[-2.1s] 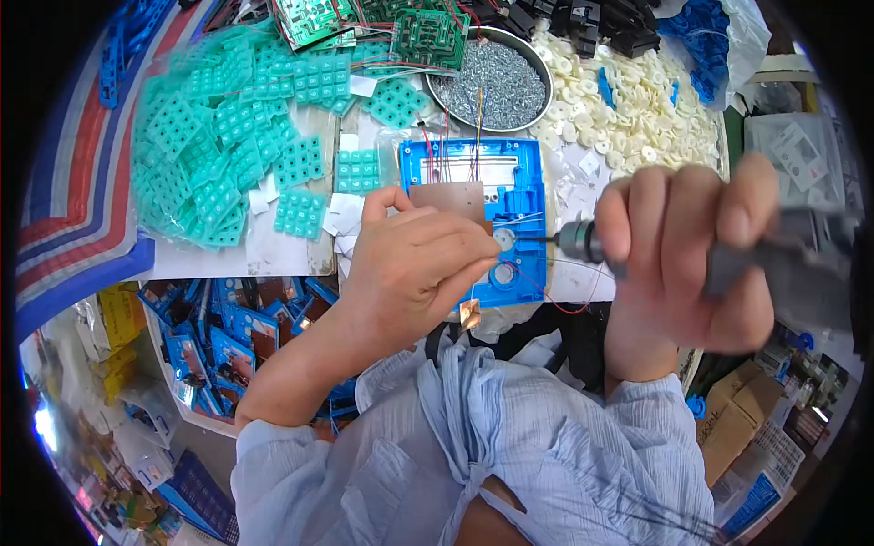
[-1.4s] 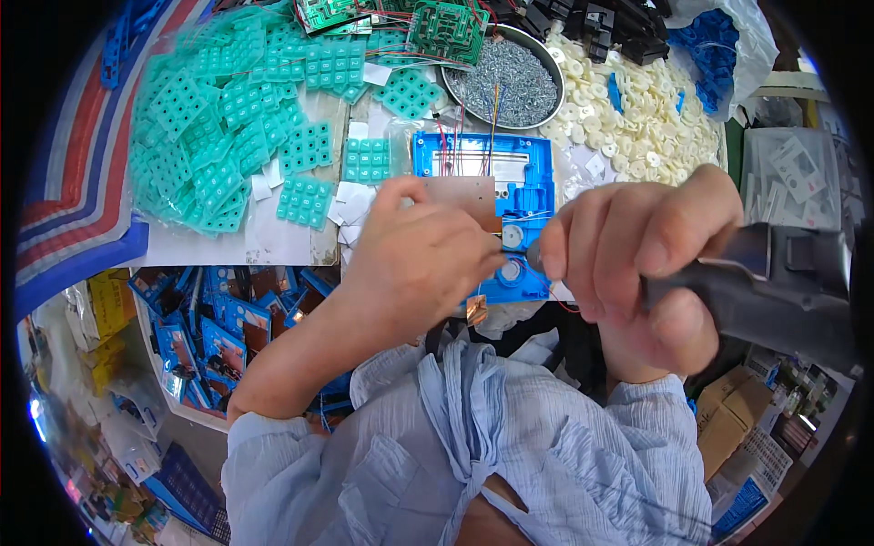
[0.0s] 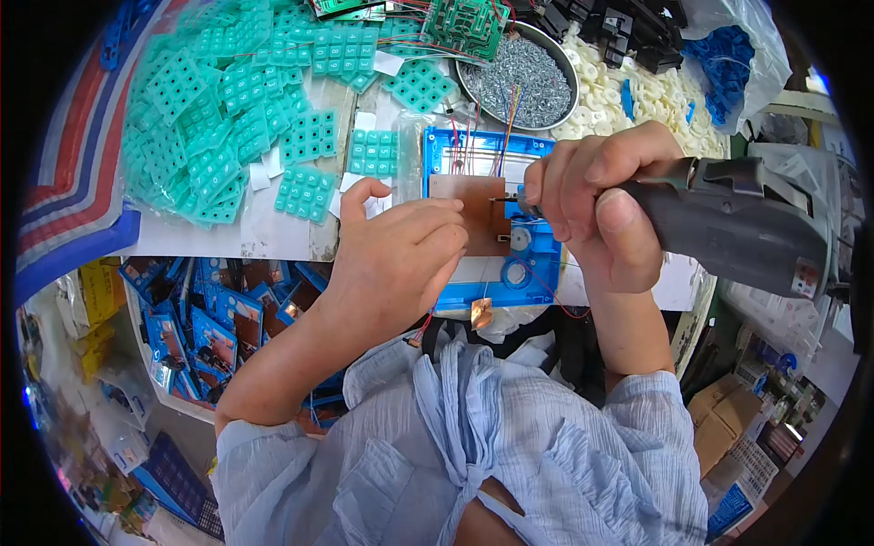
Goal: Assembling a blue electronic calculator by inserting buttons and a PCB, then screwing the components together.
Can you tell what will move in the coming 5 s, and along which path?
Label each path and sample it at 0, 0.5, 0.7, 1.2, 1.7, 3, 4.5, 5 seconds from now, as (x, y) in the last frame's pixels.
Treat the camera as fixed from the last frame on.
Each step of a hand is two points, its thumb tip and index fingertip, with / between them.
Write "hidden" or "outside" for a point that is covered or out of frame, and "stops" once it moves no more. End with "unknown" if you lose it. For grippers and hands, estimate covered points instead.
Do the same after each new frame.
dark grey electric screwdriver: (696, 218) (688, 215) (696, 218) (695, 218) (722, 243) (696, 217) (682, 268) (678, 314)
right hand: (608, 206)/(605, 159) (598, 199)/(594, 161) (624, 205)/(606, 162) (611, 199)/(615, 160) (685, 249)/(658, 184) (565, 193)/(580, 173) (578, 295)/(572, 227) (472, 315)/(508, 287)

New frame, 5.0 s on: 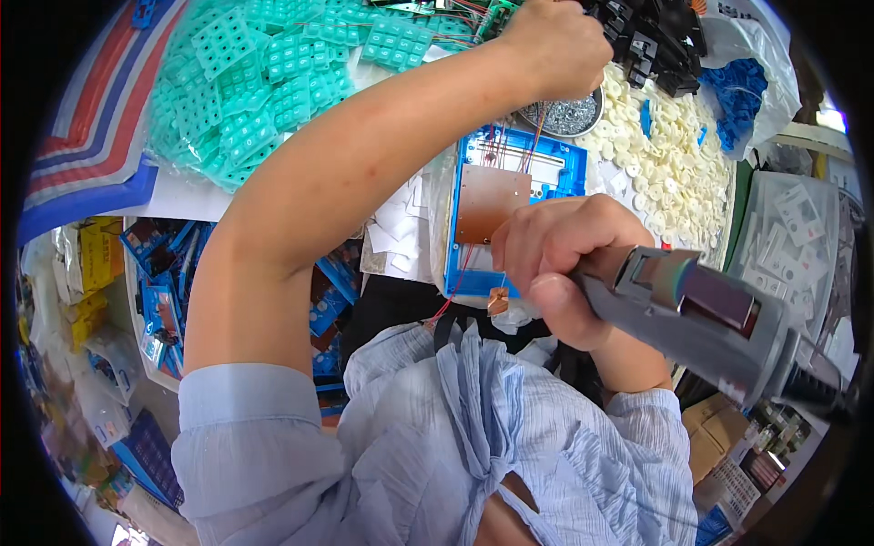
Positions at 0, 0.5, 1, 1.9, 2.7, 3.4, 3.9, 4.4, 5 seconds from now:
dark grey electric screwdriver: (683, 311) (710, 289) (693, 235) (749, 165) (750, 198) (750, 221) stops
small copper foil tab: (498, 300) (498, 300) (498, 300) (495, 298) (495, 287) hidden hidden (489, 278) hidden
left hand: (581, 61)/(572, 54) (468, 235)/(481, 226) (461, 259)/(464, 228) (465, 305)/(475, 283) (471, 275)/(463, 281) (479, 263)/(467, 289) (486, 260)/(471, 289) (474, 276)/(470, 282) (470, 282)/(461, 278)
right hand: (510, 288)/(542, 265) (708, 338)/(682, 245) (629, 217)/(605, 168) (752, 155)/(733, 73) (494, 298)/(500, 287) (496, 289)/(494, 268) (496, 285)/(499, 267) (505, 282)/(505, 257) (495, 274)/(497, 270)

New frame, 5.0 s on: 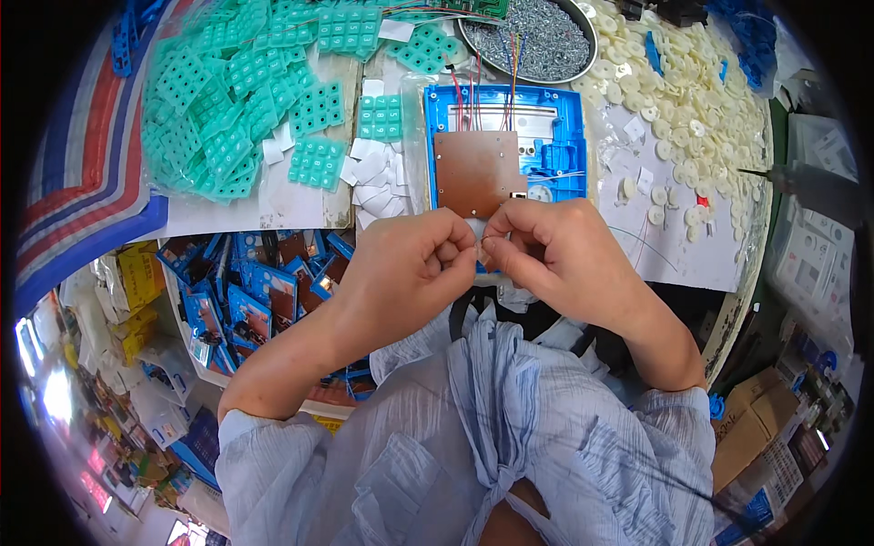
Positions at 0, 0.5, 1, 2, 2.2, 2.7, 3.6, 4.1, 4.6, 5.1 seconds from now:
left hand: (469, 259)/(459, 256) (454, 253)/(457, 249) (459, 253)/(461, 251) (491, 255)/(494, 250) (491, 252)/(493, 243) (494, 257)/(499, 241) (479, 231)/(477, 226) (486, 248)/(487, 243) (476, 255)/(478, 250) (453, 266)/(474, 250)
right hand: (493, 249)/(499, 244) (494, 243)/(503, 242) (494, 247)/(501, 242) (510, 261)/(514, 240) (506, 260)/(513, 239) (516, 249)/(528, 241) (510, 250)/(510, 239) (520, 267)/(522, 251) (512, 264)/(513, 256) (510, 269)/(502, 236)

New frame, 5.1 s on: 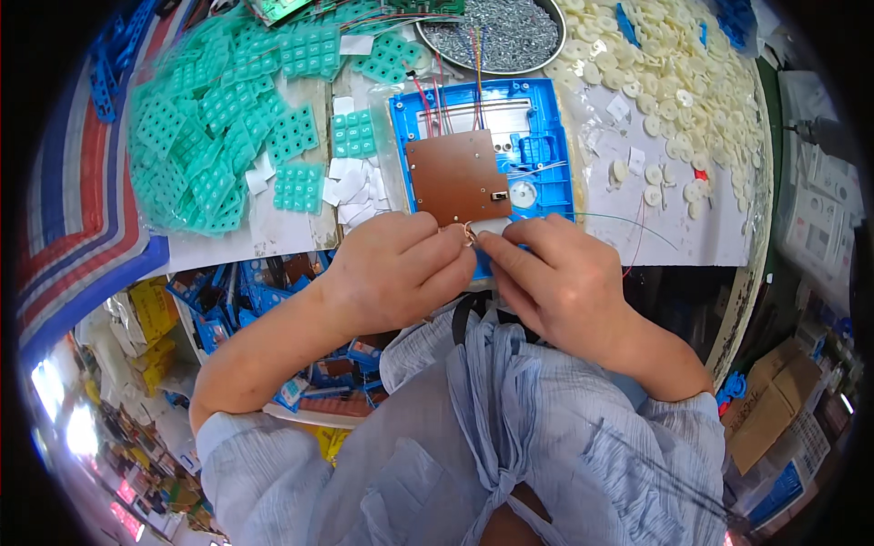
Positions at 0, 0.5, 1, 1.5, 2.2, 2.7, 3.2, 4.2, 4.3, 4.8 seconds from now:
small copper foil tab: (468, 236) (464, 231) (470, 234) (465, 240) (444, 235) (440, 238) (445, 243) stops
red wire with small metal switch: hidden hidden hidden (433, 303) (393, 232) (381, 203) (398, 192) (530, 266) (528, 261) (522, 265)
left hand: (445, 274)/(463, 255) (429, 279)/(444, 269) (446, 248)/(444, 235) (391, 296)/(373, 284) (396, 224)/(400, 238) (403, 191)/(421, 208) (415, 199)/(419, 202) (484, 280)/(497, 239) (484, 281)/(493, 237) (485, 286)/(486, 237)
right hand: (503, 271)/(489, 238) (492, 275)/(480, 236) (501, 289)/(495, 263) (500, 282)/(484, 241) (485, 280)/(455, 234) (486, 286)/(462, 231) (482, 293)/(453, 243) (548, 289)/(551, 271) (554, 288)/(559, 274) (551, 284)/(552, 264)

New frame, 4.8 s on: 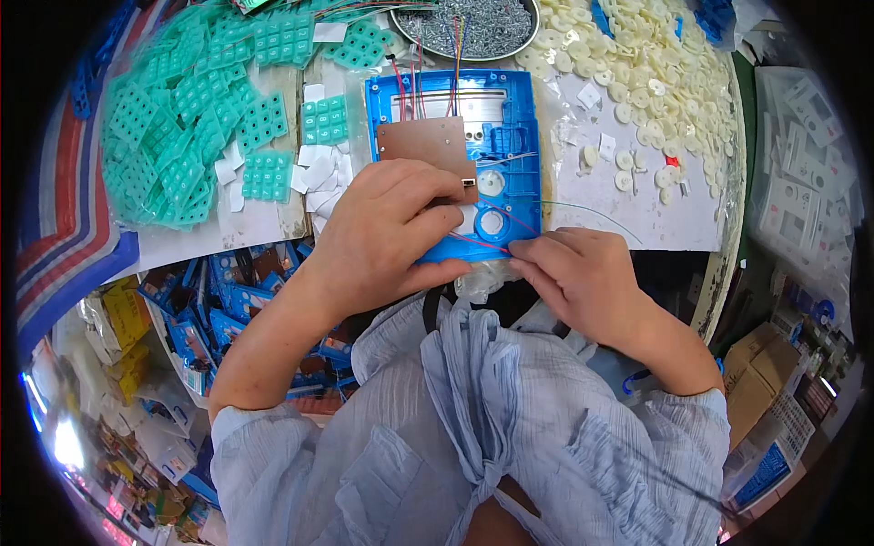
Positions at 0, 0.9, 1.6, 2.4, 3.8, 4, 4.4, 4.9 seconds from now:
red wire with small metal switch: (493, 247) (495, 251) (516, 245) (497, 249) stops
left hand: (456, 270)/(456, 219) (457, 270)/(456, 222) (471, 293)/(504, 260) (411, 81)/(391, 56) (452, 114)/(454, 107) (460, 120)/(453, 115) (463, 131)/(452, 130) (464, 157)/(464, 144)
right hand: (522, 267)/(523, 247) (516, 268)/(516, 252) (532, 250)/(515, 248) (451, 97)/(469, 98) (491, 196)/(492, 182) (491, 194)/(490, 180) (495, 190)/(491, 174) (497, 192)/(491, 175)

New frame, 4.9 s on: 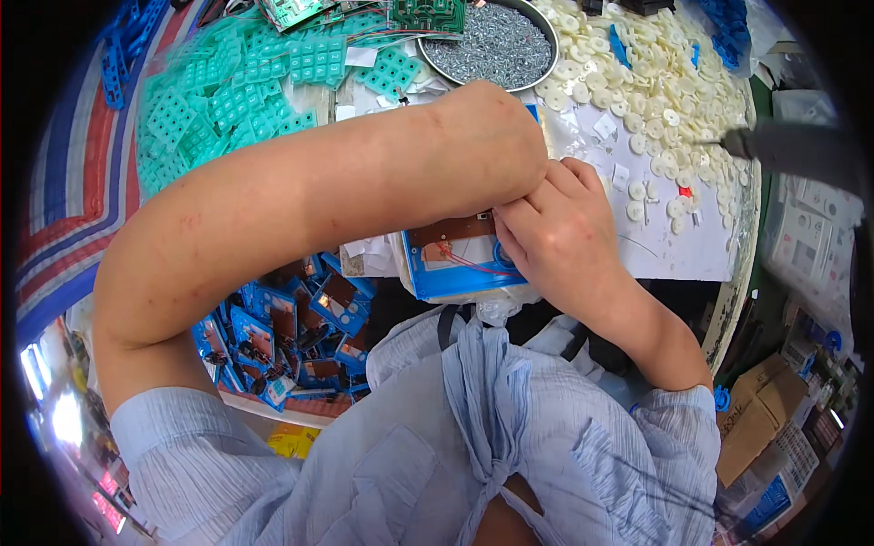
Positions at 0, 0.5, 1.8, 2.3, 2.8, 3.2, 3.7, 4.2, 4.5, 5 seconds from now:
left hand: (482, 186)/(482, 173) (485, 192)/(492, 177) (468, 167)/(480, 156) (469, 172)/(482, 157) (440, 196)/(445, 180) (439, 200)/(450, 182) (419, 181)/(409, 172) (457, 143)/(437, 136) (456, 152)/(450, 140) (449, 146)/(445, 138)
right hand: (511, 220)/(506, 204) (509, 219)/(509, 210) (505, 169)/(508, 159) (530, 207)/(506, 182) (513, 202)/(491, 163) (507, 209)/(493, 160) (509, 218)/(499, 182) (469, 144)/(468, 122) (476, 144)/(459, 123) (515, 158)/(496, 128)

